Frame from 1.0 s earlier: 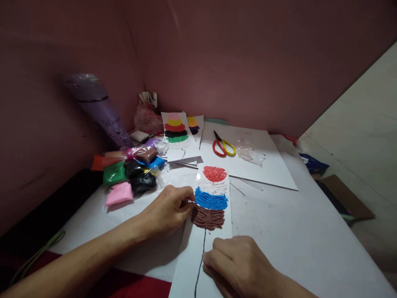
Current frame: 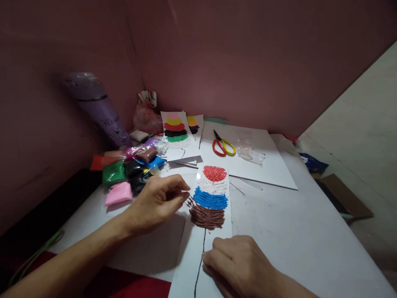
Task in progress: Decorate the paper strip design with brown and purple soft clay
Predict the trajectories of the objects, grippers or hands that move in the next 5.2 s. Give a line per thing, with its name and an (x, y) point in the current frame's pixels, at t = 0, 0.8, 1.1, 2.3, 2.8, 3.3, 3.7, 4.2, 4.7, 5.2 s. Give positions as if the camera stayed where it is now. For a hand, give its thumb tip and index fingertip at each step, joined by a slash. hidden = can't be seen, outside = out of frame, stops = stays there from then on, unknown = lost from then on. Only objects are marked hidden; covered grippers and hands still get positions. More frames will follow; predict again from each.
small bundle of thin white sticks: (188, 199) (197, 217) (193, 216) (193, 218) (189, 214) (184, 207) (191, 198) (198, 213) (215, 259) (220, 279)
left hand: (186, 195)/(186, 201) (193, 218)/(194, 224) (187, 217)/(191, 224) (189, 219)/(194, 225) (184, 216)/(191, 223) (180, 206)/(181, 212) (189, 193)/(191, 193) (200, 203)/(202, 205) (213, 252)/(206, 261) (218, 293)/(225, 266)
right hand: (213, 263)/(213, 275) (213, 261)/(213, 273) (212, 263)/(214, 276) (213, 262)/(213, 275) (212, 262)/(214, 277) (212, 265)/(214, 277) (213, 261)/(211, 271) (229, 244)/(224, 258) outside/(219, 256) (192, 274)/(206, 288)

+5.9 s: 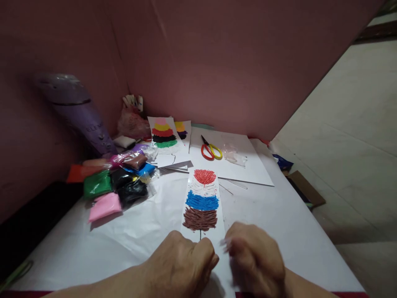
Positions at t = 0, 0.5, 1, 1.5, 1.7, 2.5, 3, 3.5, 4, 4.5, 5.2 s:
small bundle of thin white sticks: (225, 244) (215, 206) (220, 202) (214, 198) (212, 205) (209, 204) (209, 207) (212, 205) (216, 206) (221, 203) (213, 228)
left hand: (205, 261)/(204, 279) (205, 273)/(210, 276) (227, 277)/(218, 285) (226, 277)/(220, 282) (225, 275)/(219, 280) (226, 279)/(219, 280) (226, 278)/(219, 279) (225, 278)/(219, 281) (224, 277)/(218, 282) stops
right hand: (238, 239)/(232, 255) (214, 206)/(224, 228) (225, 197)/(225, 214) (221, 204)/(212, 207) (215, 206)/(210, 208) (213, 205)/(210, 209) (214, 206)/(210, 211) (218, 206)/(213, 212) (221, 204)/(217, 210) (227, 203)/(223, 209) (220, 224)/(219, 232)

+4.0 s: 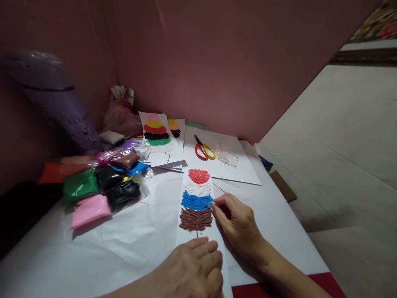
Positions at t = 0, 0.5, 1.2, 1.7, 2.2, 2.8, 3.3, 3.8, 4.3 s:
small bundle of thin white sticks: (212, 205) (217, 203) (211, 227) (206, 229) (211, 227) (218, 224) stops
right hand: (217, 204)/(213, 210) (223, 203)/(220, 208) (217, 223)/(216, 231) (213, 225)/(212, 234) (217, 223)/(218, 233) (225, 218)/(225, 228) stops

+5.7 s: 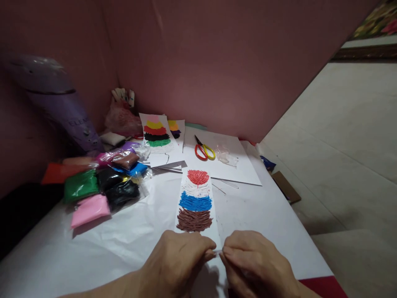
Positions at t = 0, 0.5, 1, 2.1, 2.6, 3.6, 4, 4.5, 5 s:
small bundle of thin white sticks: (218, 252) (218, 256) (227, 215) (227, 210) (214, 221) (181, 201) (185, 208) (188, 212) (190, 217)
left hand: (212, 261)/(219, 259) (208, 256)/(205, 287) unknown
right hand: (230, 263)/(224, 263) (233, 262)/(225, 262) (235, 215)/(237, 213) (235, 211)/(237, 215) (226, 224)/(219, 224) (214, 256)/(205, 255) (210, 261)/(202, 261) (205, 272)/(202, 273) (206, 271)/(202, 273)

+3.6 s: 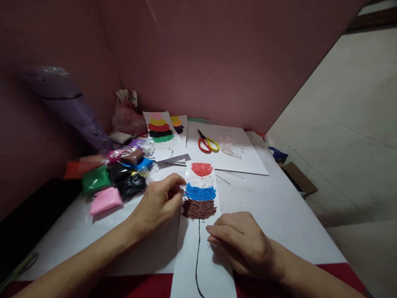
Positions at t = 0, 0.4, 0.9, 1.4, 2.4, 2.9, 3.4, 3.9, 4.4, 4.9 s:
small bundle of thin white sticks: (184, 190) (188, 197) (192, 201) (193, 206) (186, 200) (185, 198) (183, 194) (185, 191) (188, 199) (186, 197)
left hand: (180, 192)/(185, 190) (188, 196)/(190, 199) (193, 200)/(193, 202) (193, 201)/(193, 204) (187, 198)/(189, 201) (186, 197)/(187, 199) (185, 193)/(185, 195) (188, 189)/(186, 188) (191, 197)/(191, 198) (187, 197)/(189, 198)
right hand: (215, 238)/(206, 237) (211, 244)/(205, 243) (208, 252)/(206, 255) (208, 252)/(206, 255) (206, 250)/(207, 256) (207, 250)/(206, 256) (207, 250)/(209, 258) stops

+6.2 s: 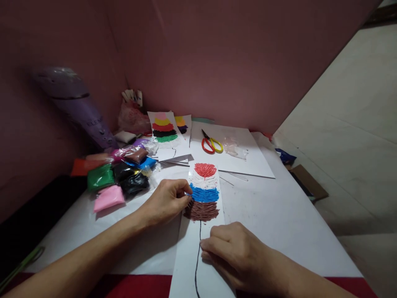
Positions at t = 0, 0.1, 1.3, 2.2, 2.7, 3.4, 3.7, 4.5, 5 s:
small bundle of thin white sticks: (189, 198) (189, 197) (185, 189) (188, 208) (185, 201) (187, 199) (191, 212) (183, 203) (181, 193)
left hand: (191, 198)/(192, 200) (191, 197)/(192, 199) (185, 187)/(185, 190) (183, 206)/(188, 208) (178, 202)/(187, 204) (187, 197)/(188, 199) (187, 210)/(195, 213) (179, 205)/(186, 208) (180, 192)/(182, 194)

